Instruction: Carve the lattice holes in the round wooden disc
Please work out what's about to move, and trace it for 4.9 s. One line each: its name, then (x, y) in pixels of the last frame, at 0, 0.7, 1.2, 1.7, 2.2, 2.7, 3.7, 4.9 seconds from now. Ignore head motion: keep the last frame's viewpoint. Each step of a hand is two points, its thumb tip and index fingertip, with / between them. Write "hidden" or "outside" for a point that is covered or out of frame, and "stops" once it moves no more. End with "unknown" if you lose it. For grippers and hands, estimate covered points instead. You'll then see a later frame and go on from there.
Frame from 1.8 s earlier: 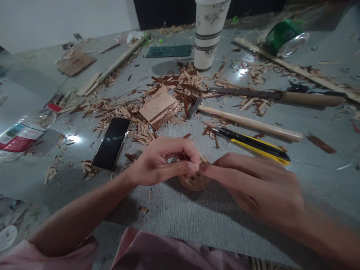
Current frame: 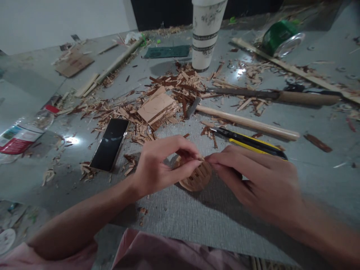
thin wire saw blade: (202, 160) (209, 169) (172, 126) (174, 127) (171, 137) (168, 132) (171, 139) (166, 122)
left hand: (200, 163)/(200, 159) (207, 174)/(207, 170) (157, 117)/(152, 119) (124, 92)/(121, 92) (158, 112)/(162, 107) (177, 138)/(172, 134) (178, 140)/(172, 136) (182, 134)/(174, 132)
right hand: (214, 165)/(206, 167) (217, 168)/(210, 171) (220, 157)/(211, 158) (223, 165)/(216, 163) (202, 193)/(189, 177) (200, 183)/(201, 171) (200, 187)/(207, 186) (208, 177)/(206, 183)

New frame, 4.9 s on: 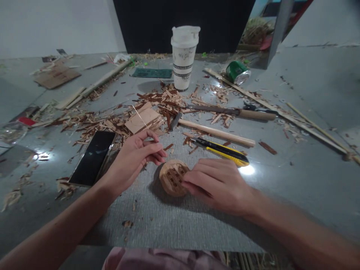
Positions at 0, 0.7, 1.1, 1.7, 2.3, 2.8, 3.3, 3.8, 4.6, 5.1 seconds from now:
thin wire saw blade: (151, 134) (148, 132) (154, 140) (152, 142) (148, 136) (150, 139) stops
left hand: (166, 145)/(158, 143) (164, 144)/(158, 140) (159, 142)/(154, 137) (159, 142)/(153, 136) (158, 141)/(153, 136) (160, 148)/(154, 140) stops
right hand: (187, 180)/(187, 186) (189, 176)/(189, 182) (191, 170)/(189, 174) (188, 168)/(187, 172) (189, 167)/(187, 171) (188, 166)/(187, 170) (180, 201)/(175, 163) (178, 204)/(176, 165) stops

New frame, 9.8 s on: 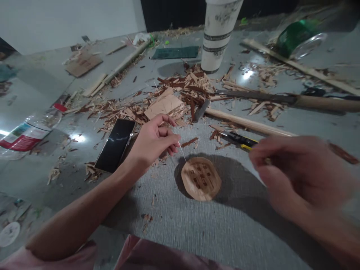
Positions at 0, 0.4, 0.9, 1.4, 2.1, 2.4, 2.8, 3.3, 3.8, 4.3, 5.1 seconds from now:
round wooden lattice disc: (201, 178) (201, 178) (201, 178) (201, 178) (201, 178) (201, 178) (201, 178) (201, 178) (201, 178) (201, 178) (205, 171)

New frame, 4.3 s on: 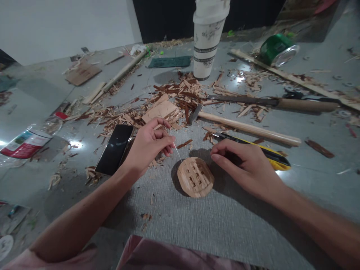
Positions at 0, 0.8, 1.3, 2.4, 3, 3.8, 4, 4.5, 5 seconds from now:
round wooden lattice disc: (196, 177) (199, 170) (207, 161) (206, 157) stops
thin wire saw blade: (167, 128) (168, 132) (168, 135) (168, 131) (169, 132) (166, 129) (164, 122) (162, 120) (163, 119)
left hand: (177, 139)/(170, 129) (178, 138)/(170, 129) (176, 137)/(168, 126) (178, 136)/(172, 125) (178, 137)/(177, 122) (176, 136)/(178, 120) (178, 137)/(178, 120) (178, 141)/(178, 121) (177, 141)/(177, 123)
right hand: (212, 154)/(213, 159) (202, 190)/(208, 130) (205, 185)/(244, 118) (202, 179)/(227, 116) (200, 180)/(225, 117) stops

